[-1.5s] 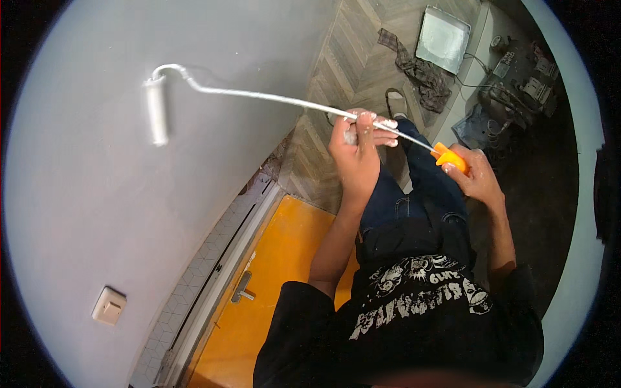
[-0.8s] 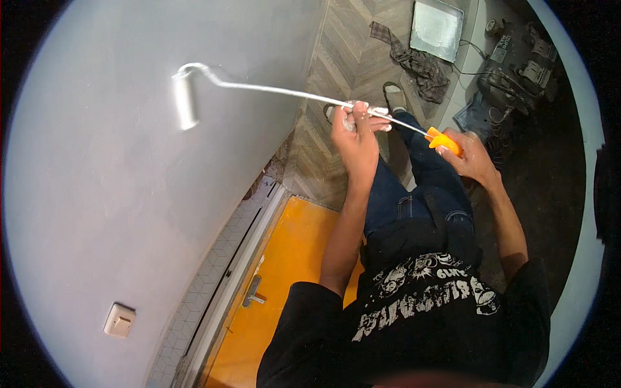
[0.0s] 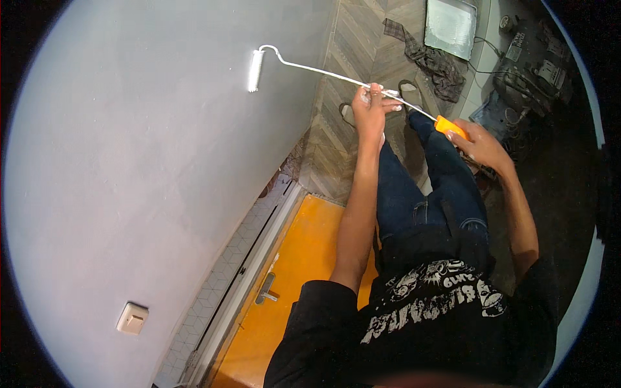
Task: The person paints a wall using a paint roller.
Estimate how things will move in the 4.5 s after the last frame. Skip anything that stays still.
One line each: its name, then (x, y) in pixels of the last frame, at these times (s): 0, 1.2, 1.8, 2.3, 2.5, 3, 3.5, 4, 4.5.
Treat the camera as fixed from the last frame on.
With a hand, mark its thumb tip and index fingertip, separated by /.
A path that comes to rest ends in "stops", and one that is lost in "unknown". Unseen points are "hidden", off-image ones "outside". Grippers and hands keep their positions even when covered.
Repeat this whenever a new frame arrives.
paint roller with orange handle: (359, 83) (319, 290) (355, 128) (332, 99) (356, 154) (387, 142) (365, 56) (410, 66) (392, 32)
left hand: (374, 85)/(380, 90) (232, 171)/(289, 165) (297, 66)/(319, 68) (292, 39)/(306, 42) (286, 46)/(312, 50) (275, 40)/(308, 41) (310, 10)/(328, 14) (327, 17)/(352, 31) (345, 4)/(361, 14)
right hand: (449, 135)/(450, 130) outside/(516, 371) (425, 288)/(440, 205) (393, 225)/(393, 180) (455, 380)/(462, 282) (462, 338)/(480, 250) (438, 189)/(432, 141) (537, 256)/(506, 175) (508, 124)/(475, 97)

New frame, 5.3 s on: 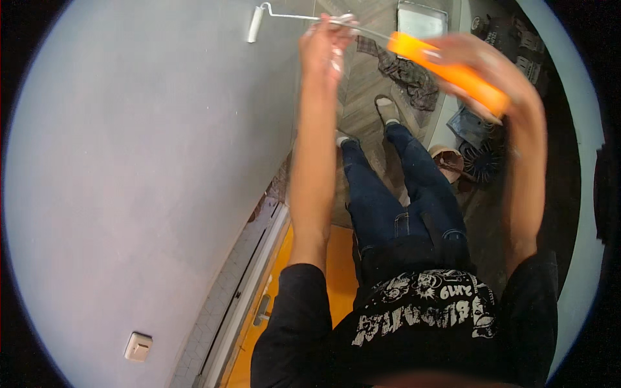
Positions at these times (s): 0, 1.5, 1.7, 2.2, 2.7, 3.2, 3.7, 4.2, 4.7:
paint roller with orange handle: (369, 30) (360, 100) (357, 100) (344, 119) (343, 121) (346, 106) (349, 109) (355, 108) (355, 88)
left hand: (316, 17)/(329, 19) (312, 79)/(323, 81) (310, 81)/(320, 83) (316, 103)/(329, 102) (322, 108)/(333, 110) (317, 94)/(324, 95) (319, 100)/(326, 102) (330, 97)/(336, 98) (341, 81)/(346, 82)
right hand: (458, 55)/(422, 56) (428, 149)/(412, 131) (422, 149)/(405, 135) (445, 186)/(424, 159) (436, 176)/(418, 158) (385, 133)/(378, 128) (393, 132)/(386, 127) (389, 129)/(384, 127) (389, 109)/(388, 102)

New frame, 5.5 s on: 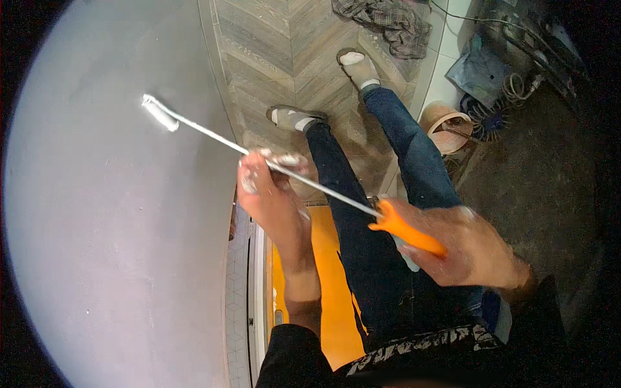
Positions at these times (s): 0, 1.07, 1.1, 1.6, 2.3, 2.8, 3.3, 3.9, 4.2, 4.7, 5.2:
paint roller with orange handle: (303, 178) (284, 195) (288, 187) (280, 200) (270, 179) (267, 271) (265, 306) outside outside hidden hidden
left hand: (254, 148)/(265, 146) (264, 185)/(275, 186) (263, 176)/(275, 177) (242, 177)/(256, 174) (220, 144)/(236, 137) (223, 249)/(243, 237) (221, 272)/(238, 262) outside (214, 386)/(239, 379) unknown
right hand: (408, 241)/(391, 185) (441, 249)/(418, 206) (437, 249)/(415, 205) (423, 277)/(400, 226) (391, 275)/(380, 217) (441, 345)/(430, 305) (428, 367)/(422, 338) outside outside unknown

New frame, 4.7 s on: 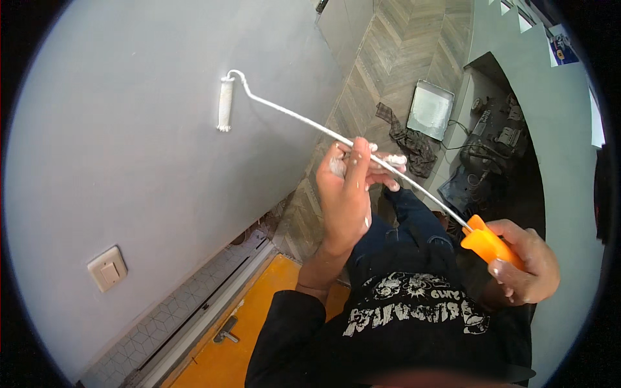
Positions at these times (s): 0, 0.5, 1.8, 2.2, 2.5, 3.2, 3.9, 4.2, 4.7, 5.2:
paint roller with orange handle: (374, 158) (367, 136) (380, 106) (410, 141) (396, 97) (420, 77) (390, 96) (379, 92) (378, 86) (383, 89)
left hand: (359, 139)/(369, 148) (344, 110)/(350, 118) (358, 74)/(362, 82) (364, 89)/(373, 102) (364, 60)/(367, 69) (389, 60)/(391, 69) (366, 79)/(368, 85) (364, 81)/(369, 86) (317, 198)/(313, 205) (310, 246)/(310, 253)
right hand: (490, 259)/(479, 231) (414, 200)/(412, 190) (429, 179)/(427, 167) (487, 264)/(482, 222) (435, 159)/(432, 140) (469, 107)/(456, 104) (407, 110)/(404, 108) (390, 107)/(389, 104) (393, 108)/(387, 101) (397, 108)/(390, 100)

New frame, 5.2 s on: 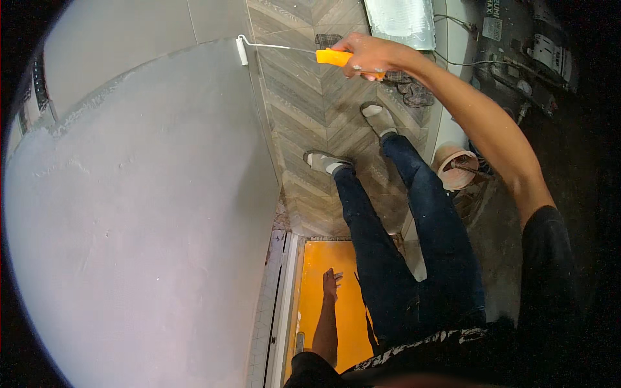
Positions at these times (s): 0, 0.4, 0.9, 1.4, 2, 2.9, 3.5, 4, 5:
paint roller with orange handle: (307, 50) (308, 55) (310, 52) (294, 53) (329, 76) (304, 113) (335, 127) (316, 94) (354, 155)
left hand: (330, 270)/(333, 270) (336, 285)/(340, 285) (330, 287)/(335, 286) (333, 290)/(337, 289) (330, 294)/(335, 295) (336, 294)/(339, 294) (332, 298)/(335, 298) (329, 293)/(329, 293) (324, 289)/(326, 290)
right hand: (355, 76)/(331, 59) (350, 86)/(326, 69) (340, 70)/(322, 62) (324, 73)/(322, 68) (377, 102)/(360, 90) (374, 144)/(350, 124) (389, 155)/(372, 127) (358, 130)/(346, 111) (419, 209)/(390, 169)

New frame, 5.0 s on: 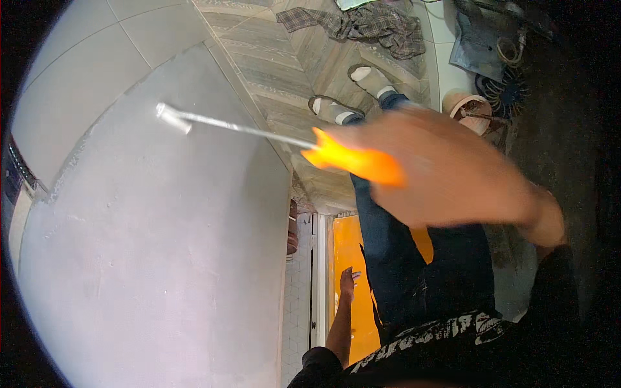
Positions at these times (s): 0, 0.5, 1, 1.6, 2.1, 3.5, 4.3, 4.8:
paint roller with orange handle: (281, 138) (296, 193) (292, 186) (287, 164) (286, 158) (297, 99) (248, 52) (322, 143)
left hand: (349, 268)/(353, 267) (349, 278)/(350, 271) (348, 271)/(353, 271) (340, 274)/(345, 275) (344, 273)/(347, 274) (349, 277)/(354, 276) (347, 269)/(353, 267) (349, 247)/(355, 245)
right hand: (390, 186)/(337, 140) (388, 254)/(366, 207) (347, 238)/(334, 204) (327, 222)/(310, 193) (325, 214)/(307, 191) (350, 132)/(335, 119) (256, 56)/(258, 60) (426, 193)/(402, 152)

